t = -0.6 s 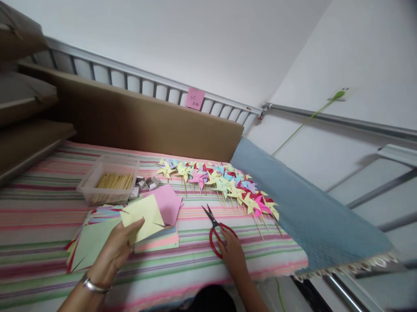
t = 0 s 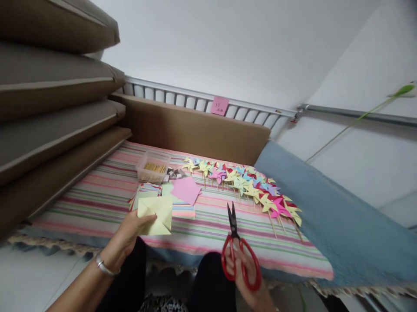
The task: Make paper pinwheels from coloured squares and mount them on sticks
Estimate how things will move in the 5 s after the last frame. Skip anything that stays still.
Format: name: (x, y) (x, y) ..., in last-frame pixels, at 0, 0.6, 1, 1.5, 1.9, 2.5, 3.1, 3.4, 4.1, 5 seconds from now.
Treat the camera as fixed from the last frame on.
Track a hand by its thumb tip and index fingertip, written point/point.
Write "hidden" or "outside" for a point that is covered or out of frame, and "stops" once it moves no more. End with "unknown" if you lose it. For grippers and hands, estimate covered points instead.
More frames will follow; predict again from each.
yellow paper square: (156, 215) (160, 234) (167, 242) (167, 244) (170, 240) (190, 285) (174, 247) (166, 251) stops
red-handled scissors: (236, 241) outside outside outside outside (239, 301) (221, 299) outside outside outside
left hand: (161, 215)/(158, 208) (163, 237)/(163, 226) (169, 245)/(170, 233) (170, 246)/(170, 233) (171, 243)/(170, 230) (193, 286)/(198, 271) (179, 250)/(181, 234) (169, 254)/(172, 244) (174, 260)/(176, 251) (172, 255)/(174, 247)
right hand: (233, 248)/(228, 240) outside outside outside outside (210, 280)/(209, 251) (196, 279)/(198, 259) outside outside outside

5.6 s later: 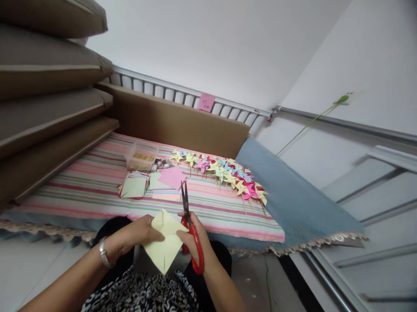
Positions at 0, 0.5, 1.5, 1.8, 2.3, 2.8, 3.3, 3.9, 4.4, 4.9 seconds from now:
yellow paper square: (164, 239) (164, 219) (156, 218) (157, 218) (156, 216) (164, 240) (170, 220) (154, 216) (155, 219) (157, 219)
red-handled scissors: (190, 223) (188, 221) (185, 261) (185, 261) (185, 262) (191, 229) (193, 218) (185, 259) stops
left hand: (165, 239)/(172, 234) (166, 217)/(169, 211) (160, 216)/(159, 213) (160, 216)/(161, 214) (159, 214)/(158, 213) (166, 239)/(171, 235) (165, 220)/(169, 217) (155, 214)/(156, 211) (157, 217)/(158, 215) (158, 218)/(160, 215)
right hand: (178, 231)/(180, 215) (177, 223)/(182, 212) (173, 269)/(173, 267) (174, 267)/(173, 267) (180, 273)/(175, 271) (182, 237)/(182, 218) (182, 221)/(185, 209) (177, 269)/(175, 261) (174, 270)/(174, 271) (174, 270)/(174, 270)

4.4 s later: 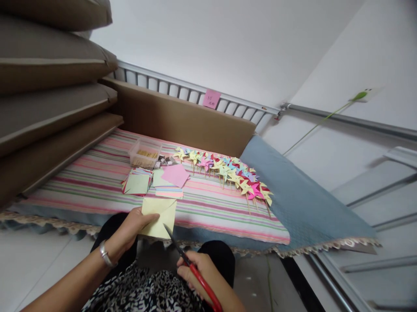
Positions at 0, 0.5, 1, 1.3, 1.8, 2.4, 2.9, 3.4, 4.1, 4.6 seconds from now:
yellow paper square: (159, 217) (160, 217) (159, 216) (156, 217) (170, 230) (173, 220) (171, 221) (156, 215) (162, 218) (163, 218)
red-handled scissors: (188, 262) (188, 262) (188, 262) (202, 260) (194, 223) (195, 222) (192, 224) (188, 261) stops
left hand: (161, 215)/(162, 212) (161, 216)/(163, 213) (160, 214)/(162, 211) (158, 216)/(160, 213) (167, 225)/(171, 226) (163, 216)/(166, 213) (172, 223)/(175, 218) (159, 214)/(159, 211) (164, 218)/(164, 214) (165, 218)/(165, 214)
right hand: (178, 269)/(177, 270) (177, 269)/(177, 269) (179, 272)/(178, 271) (197, 267)/(190, 253) (182, 229)/(184, 215) (185, 223)/(188, 214) (182, 224)/(185, 214) (180, 268)/(177, 256) (177, 267)/(176, 266) (178, 267)/(178, 268)

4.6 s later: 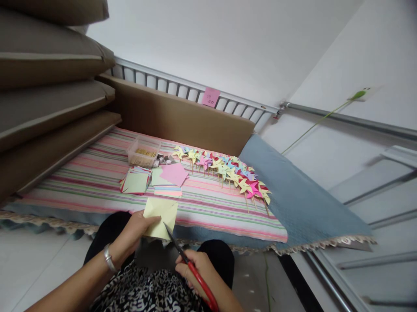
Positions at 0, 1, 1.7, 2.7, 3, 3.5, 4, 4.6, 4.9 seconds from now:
yellow paper square: (161, 218) (165, 234) (166, 218) (157, 215) (159, 217) (159, 216) (160, 216) (158, 215) (151, 192)
red-handled scissors: (187, 261) (202, 229) (191, 216) (191, 260) (190, 259) (189, 258) (189, 257) (189, 257) (206, 228)
left hand: (164, 217)/(164, 214) (166, 233)/(171, 228) (169, 217)/(174, 211) (159, 214)/(163, 208) (161, 216)/(164, 209) (161, 215)/(164, 208) (162, 214)/(164, 209) (161, 213)/(163, 210) (156, 192)/(155, 190)
right hand: (176, 266)/(176, 267) (191, 235)/(192, 220) (180, 217)/(185, 207) (182, 267)/(179, 264) (181, 268)/(178, 263) (180, 267)/(178, 261) (180, 265)/(178, 262) (187, 268)/(183, 265) (211, 235)/(202, 224)

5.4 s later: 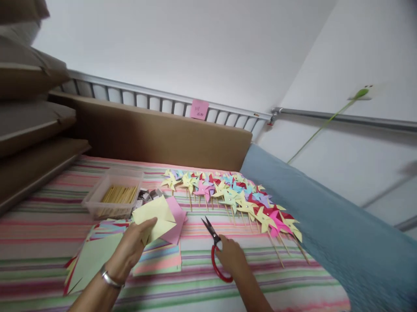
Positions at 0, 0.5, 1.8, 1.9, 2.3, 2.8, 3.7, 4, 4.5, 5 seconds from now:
yellow paper square: (155, 218) (166, 223) (161, 215) (160, 214) (161, 212) (167, 216) (165, 221) (167, 226) (171, 226) (164, 221)
left hand: (159, 220)/(159, 214) (170, 220)/(173, 217) (158, 216)/(159, 211) (158, 215)/(158, 210) (159, 213)/(159, 210) (166, 217)/(166, 216) (167, 223)/(163, 218) (168, 226)/(165, 221) (171, 224)/(171, 221) (166, 220)/(164, 222)
right hand: (220, 247)/(218, 238) (177, 210)/(174, 211) (172, 230)/(160, 224) (168, 230)/(160, 225) (165, 225)/(161, 225) (170, 223)/(169, 225) unknown

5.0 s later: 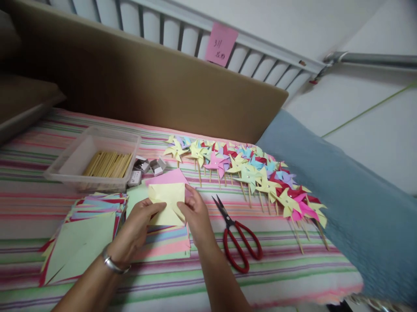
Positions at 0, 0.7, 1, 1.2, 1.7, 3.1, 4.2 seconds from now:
yellow paper square: (167, 204) (162, 201) (166, 205) (166, 206) (168, 206) (175, 209) (155, 199)
left hand: (170, 203)/(167, 205) (165, 204)/(164, 201) (169, 207)/(169, 204) (170, 207)/(170, 205) (170, 211)/(170, 209) (178, 208)/(177, 210) (158, 197)/(155, 200)
right hand: (179, 203)/(183, 186) (170, 211)/(168, 212) (171, 209)/(171, 211) (172, 209)/(172, 211) (179, 205)/(180, 199) (178, 206)/(181, 189) (178, 210)/(170, 208)

